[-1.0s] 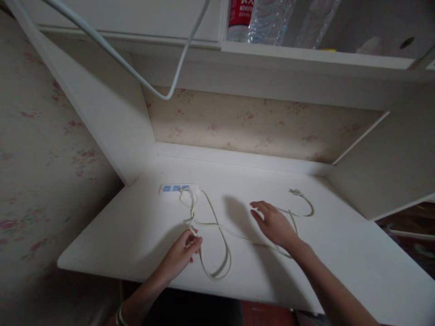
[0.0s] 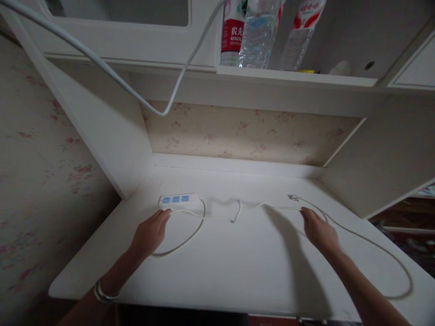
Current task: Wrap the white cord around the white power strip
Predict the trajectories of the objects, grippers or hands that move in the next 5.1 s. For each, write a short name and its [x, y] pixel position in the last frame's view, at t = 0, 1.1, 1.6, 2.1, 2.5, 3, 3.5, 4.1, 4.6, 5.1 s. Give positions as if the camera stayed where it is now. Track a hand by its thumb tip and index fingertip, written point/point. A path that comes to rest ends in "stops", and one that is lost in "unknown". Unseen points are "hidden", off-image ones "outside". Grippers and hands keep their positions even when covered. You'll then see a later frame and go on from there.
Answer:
white power strip with cord: [179, 199] [182, 199] [164, 198] [137, 201] [143, 205] [147, 205] [164, 206] [185, 227] [187, 215] [185, 212]
left hand: [166, 218]/[170, 213] [185, 207]/[187, 194] [169, 203]/[162, 200] [145, 205]/[135, 207] [149, 209]/[139, 209] [153, 211]/[141, 209] [165, 215]/[158, 201] [178, 232]/[191, 217] [180, 220]/[187, 201] [176, 217]/[189, 204]
right hand: [303, 215]/[302, 211] [260, 234]/[251, 224] [233, 243]/[232, 242] [271, 224]/[272, 224] [275, 249]/[263, 236] [245, 250]/[235, 243] [198, 200]/[198, 188] [194, 233]/[200, 221] [205, 209]/[209, 220] [207, 231]/[216, 230]

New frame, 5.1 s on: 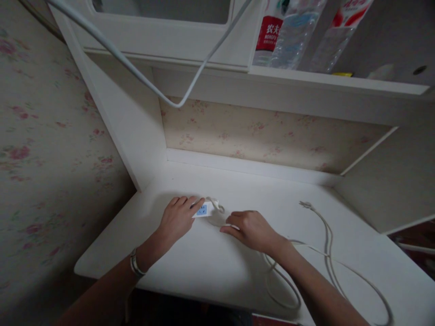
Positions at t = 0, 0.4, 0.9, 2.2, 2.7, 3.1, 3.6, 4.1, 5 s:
white power strip with cord: [200, 209] [214, 228] [214, 210] [224, 242] [213, 212] [195, 187] [184, 180] [152, 174] [197, 196]
left hand: [191, 213]/[205, 201] [205, 233]/[220, 218] [205, 217]/[218, 198] [214, 250]/[233, 235] [211, 223]/[220, 195] [198, 198]/[195, 176] [189, 188]/[182, 169] unknown
right hand: [224, 230]/[231, 230] [225, 201]/[237, 208] [223, 200]/[226, 215] [229, 195]/[228, 195] [218, 214]/[215, 213] [227, 226]/[221, 212] [248, 222]/[246, 213] [291, 228]/[286, 224] unknown

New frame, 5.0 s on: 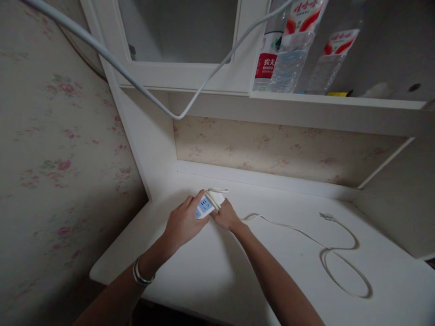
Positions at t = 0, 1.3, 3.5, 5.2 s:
white power strip with cord: [205, 206] [239, 288] [235, 246] [238, 235]
left hand: [205, 214]/[203, 191] [247, 325]/[246, 268] [239, 255]/[235, 228] [244, 250]/[234, 220]

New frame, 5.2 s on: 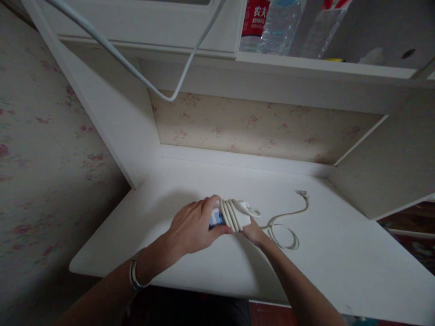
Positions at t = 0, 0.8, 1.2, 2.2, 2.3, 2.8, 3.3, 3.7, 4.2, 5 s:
white power strip with cord: [224, 216] [214, 205] [227, 227] [222, 207] [215, 196] [221, 209] [244, 249] [247, 256] [235, 215] [237, 238]
left hand: [229, 230]/[220, 202] [219, 209]/[213, 198] [228, 227]/[227, 218] [224, 218]/[215, 197] [218, 207]/[211, 190] [219, 217]/[217, 199] [239, 259]/[243, 239] [244, 267]/[240, 250] [227, 228]/[210, 214] [231, 245]/[227, 227]
right hand: [230, 208]/[233, 227] [231, 223]/[240, 229] [226, 209]/[236, 218] unknown

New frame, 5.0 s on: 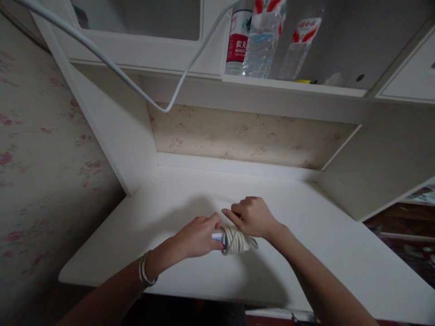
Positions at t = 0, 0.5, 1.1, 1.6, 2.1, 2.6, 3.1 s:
white power strip with cord: [228, 239] [226, 216] [216, 211] [233, 255] [226, 225] [217, 216] [220, 227]
left hand: [223, 246]/[220, 229] [220, 225]/[207, 210] [213, 218]/[209, 209] [220, 271]/[223, 243] [216, 238]/[207, 214] [214, 225]/[211, 209] [222, 234]/[219, 223]

